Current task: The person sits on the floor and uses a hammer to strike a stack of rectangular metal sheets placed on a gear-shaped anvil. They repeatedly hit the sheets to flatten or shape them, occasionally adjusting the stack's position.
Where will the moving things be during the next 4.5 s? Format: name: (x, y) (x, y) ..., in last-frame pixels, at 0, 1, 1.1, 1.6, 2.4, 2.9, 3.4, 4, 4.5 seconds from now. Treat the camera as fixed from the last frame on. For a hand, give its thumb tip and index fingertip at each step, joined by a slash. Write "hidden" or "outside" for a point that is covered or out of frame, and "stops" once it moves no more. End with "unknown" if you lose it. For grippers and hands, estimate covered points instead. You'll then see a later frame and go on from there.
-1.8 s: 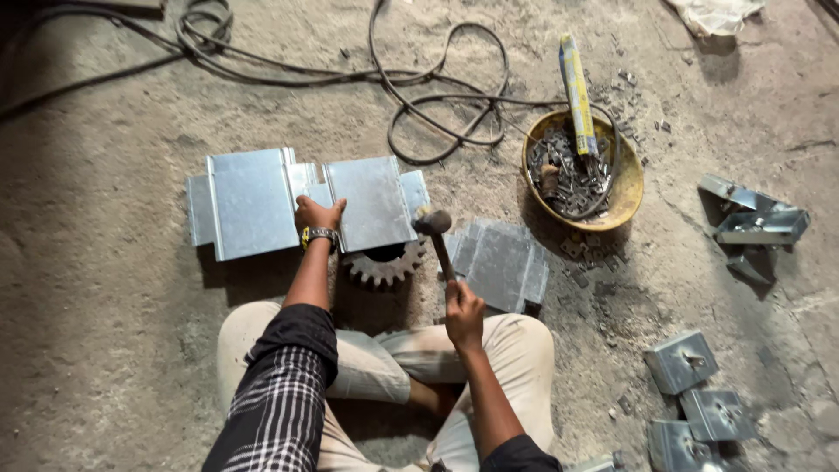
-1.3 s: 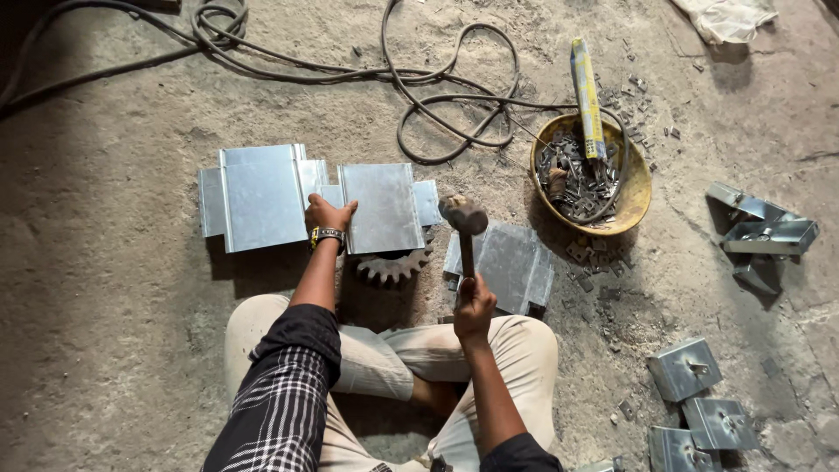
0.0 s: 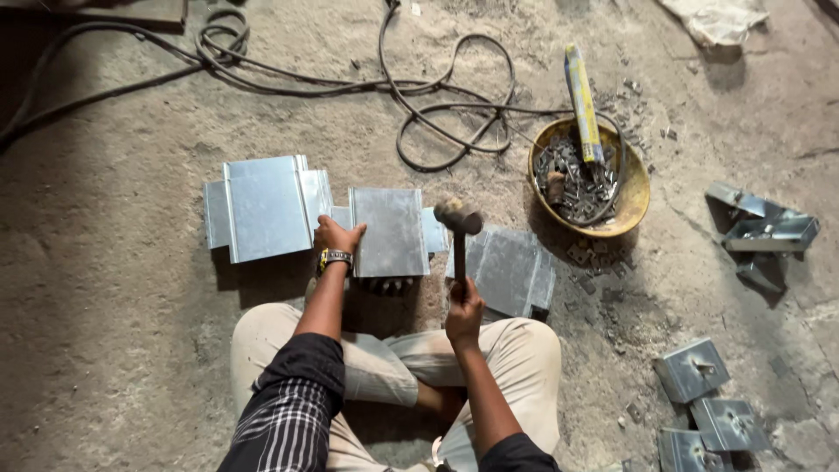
hammer with wooden handle: (459, 236) (437, 250) (447, 247) (429, 243) (444, 232) (445, 225) (433, 236) stops
tabbed metal sheet: (389, 232) (384, 233) (384, 235) (381, 236) (382, 247) (382, 246) (381, 248) (383, 256) (382, 258)
left hand: (365, 227)/(327, 224) (362, 228)/(326, 228) (362, 228)/(324, 228) (357, 231)/(320, 227) (358, 242)/(320, 238) (358, 244)/(322, 243) (360, 244)/(322, 243) (357, 253)/(318, 252) (356, 253)/(319, 251)

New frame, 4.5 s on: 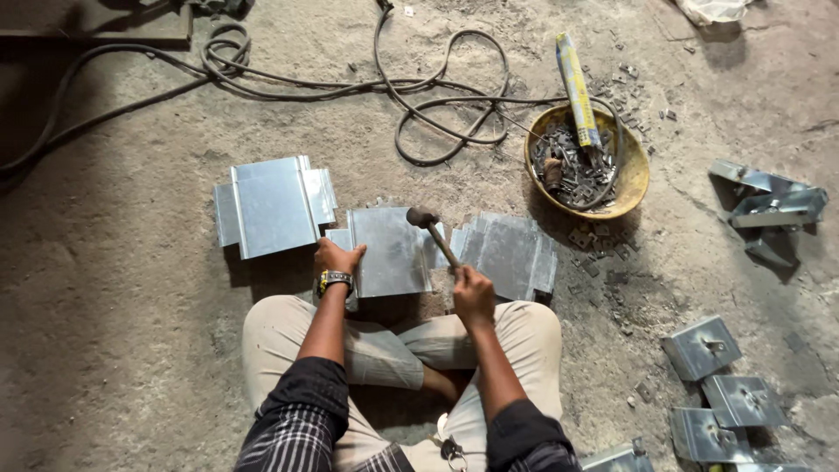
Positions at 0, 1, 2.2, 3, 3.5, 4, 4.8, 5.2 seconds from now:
hammer with wooden handle: (433, 232) (443, 206) (447, 208) (438, 214) (434, 216) (426, 228) (441, 227) (440, 228)
tabbed metal sheet: (389, 252) (390, 252) (377, 253) (364, 239) (365, 236) (361, 232) stops
left hand: (365, 247)/(330, 247) (365, 251)/(330, 252) (354, 245)/(315, 241) (341, 232)/(304, 231) (342, 231)/(303, 229) (338, 224)/(302, 225) (340, 221)/(302, 219) (340, 218)/(302, 217)
right hand: (459, 267)/(457, 270) (459, 255)/(454, 265) (465, 257)/(459, 253) (456, 260)/(450, 259) (452, 259)/(448, 257) (447, 263)/(446, 265) (456, 272)/(457, 269) (458, 272)/(455, 265)

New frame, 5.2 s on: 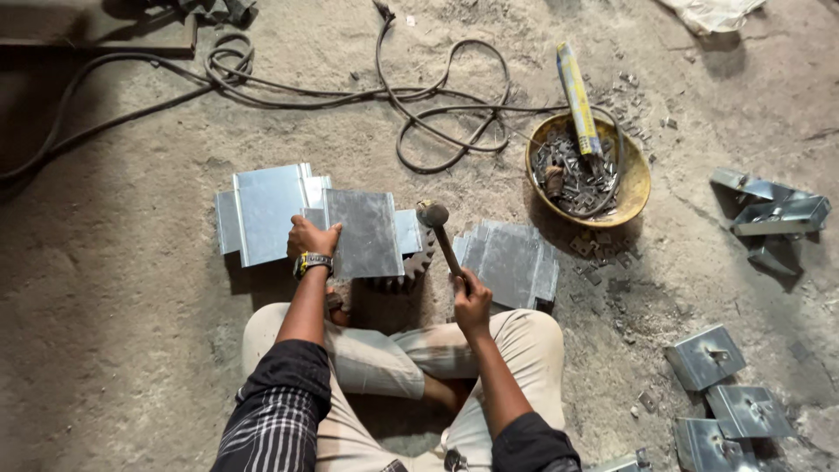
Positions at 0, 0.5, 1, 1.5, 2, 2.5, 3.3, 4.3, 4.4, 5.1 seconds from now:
hammer with wooden handle: (440, 233) (429, 237) (427, 250) (435, 244) (431, 240) (438, 232) (431, 228) (445, 281) (443, 283) (450, 290)
tabbed metal sheet: (363, 233) (360, 229) (359, 228) (361, 230) (366, 236) (363, 234) (365, 247) (377, 241) (377, 243) (395, 252)
left hand: (341, 225)/(303, 226) (339, 223)/(302, 224) (339, 221)/(301, 223) (339, 224)/(302, 226) (342, 229)/(304, 229) (340, 229)/(303, 230) (343, 243)/(305, 243) (410, 283)/(399, 280) (370, 264)/(350, 259) (386, 283)/(385, 288)
right hand: (459, 277)/(456, 269) (450, 279)/(450, 277) (449, 279)/(448, 279) (458, 283)/(450, 288) (452, 269)/(450, 268) (458, 274)/(456, 271) (453, 268)/(452, 266) (457, 303)/(461, 313) stops

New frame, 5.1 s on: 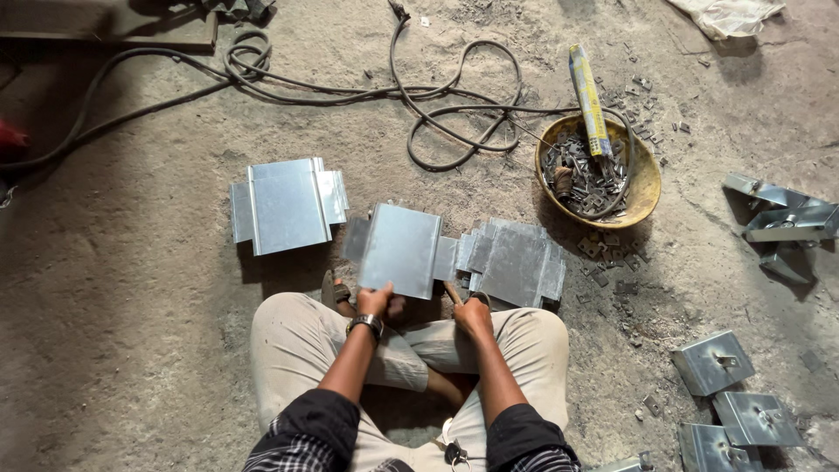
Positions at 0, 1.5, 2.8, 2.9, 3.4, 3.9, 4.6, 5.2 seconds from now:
hammer with wooden handle: (452, 291) (441, 246) (522, 191) (529, 209) (496, 180) (445, 223) (436, 243) (484, 216)
tabbed metal sheet: (400, 250) (400, 275) (397, 271) (397, 272) (394, 270) (395, 271) (397, 267) (396, 263)
left hand: (390, 281)/(389, 285) (362, 263)/(338, 254) (362, 261)/(338, 258) (362, 261)/(338, 258) (361, 258)/(338, 255) stops
right hand: (454, 305)/(464, 310) (443, 283)/(449, 279) (492, 244)/(484, 249) (482, 246)/(475, 251) (493, 238)/(482, 252) (453, 254)/(449, 271) (449, 262)/(448, 281) (454, 252)/(456, 251)

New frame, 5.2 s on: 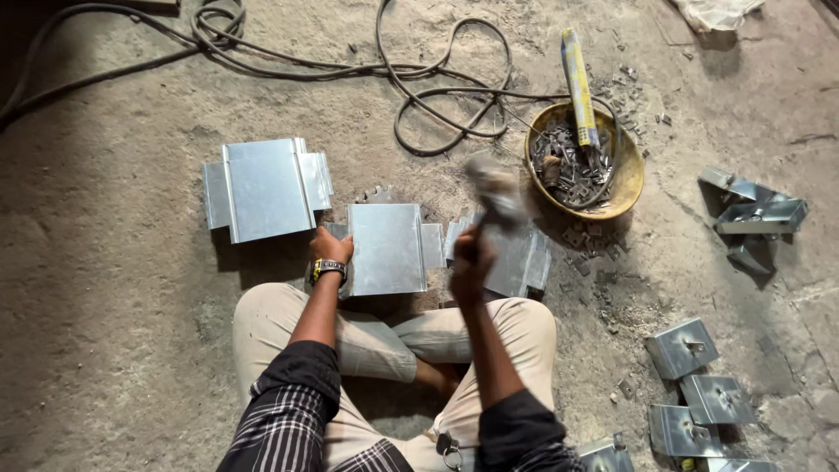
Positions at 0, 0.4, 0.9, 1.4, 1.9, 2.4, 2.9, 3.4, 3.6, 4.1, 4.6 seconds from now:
hammer with wooden handle: (489, 207) (501, 173) (442, 224) (596, 235) (526, 176) (449, 216) (556, 208) (645, 158) (569, 214) (663, 162) (466, 200)
tabbed metal sheet: (387, 249) (386, 248) (388, 247) (386, 241) (388, 238) (387, 232) (386, 226) (386, 226) (387, 226) (385, 218) (388, 215)
left hand: (351, 240)/(325, 236) (350, 237)/(325, 235) (352, 237)/(327, 233) (351, 232)/(328, 231) (352, 230)/(330, 230) (350, 223)/(325, 221) (350, 218)/(325, 218) (350, 216)/(327, 214) (350, 216)/(326, 213) (349, 212)/(325, 209) (353, 206)/(330, 202)
right hand: (458, 244)/(458, 242) (483, 241)/(478, 247) (449, 254)/(445, 265) (507, 248)/(498, 239) (510, 245)/(489, 251) (451, 256)/(446, 266) (490, 264)/(479, 261) (557, 228)/(544, 234) (496, 256)/(493, 247) (571, 236)/(546, 234) (469, 260)/(460, 268)

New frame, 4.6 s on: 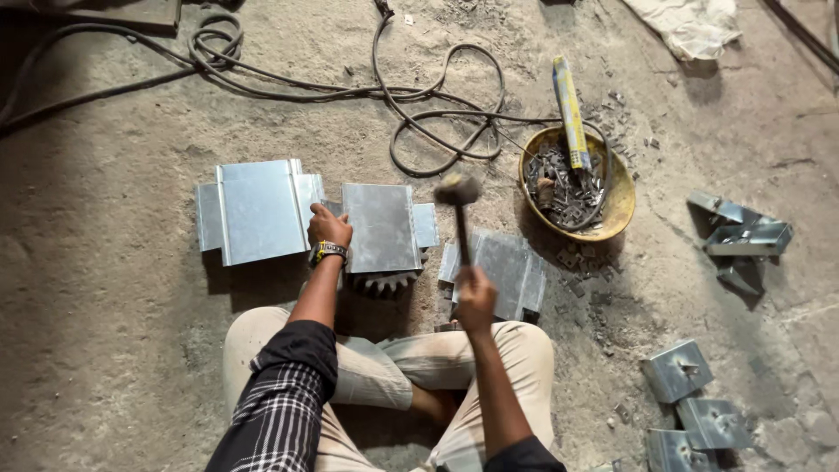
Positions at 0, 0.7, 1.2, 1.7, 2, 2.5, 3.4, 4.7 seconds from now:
hammer with wooden handle: (460, 214) (473, 214) (427, 248) (595, 251) (458, 224) (444, 245) (471, 221) (433, 256)
tabbed metal sheet: (381, 228) (379, 225) (379, 222) (381, 219) (380, 217) (374, 218) (373, 214) (376, 223)
right hand: (464, 274)/(455, 281) (474, 274)/(465, 283) (436, 284)/(437, 296) (500, 274)/(493, 259) (461, 278)/(458, 278) (447, 280)/(448, 288) (471, 279)/(469, 286) (451, 297)/(443, 298)

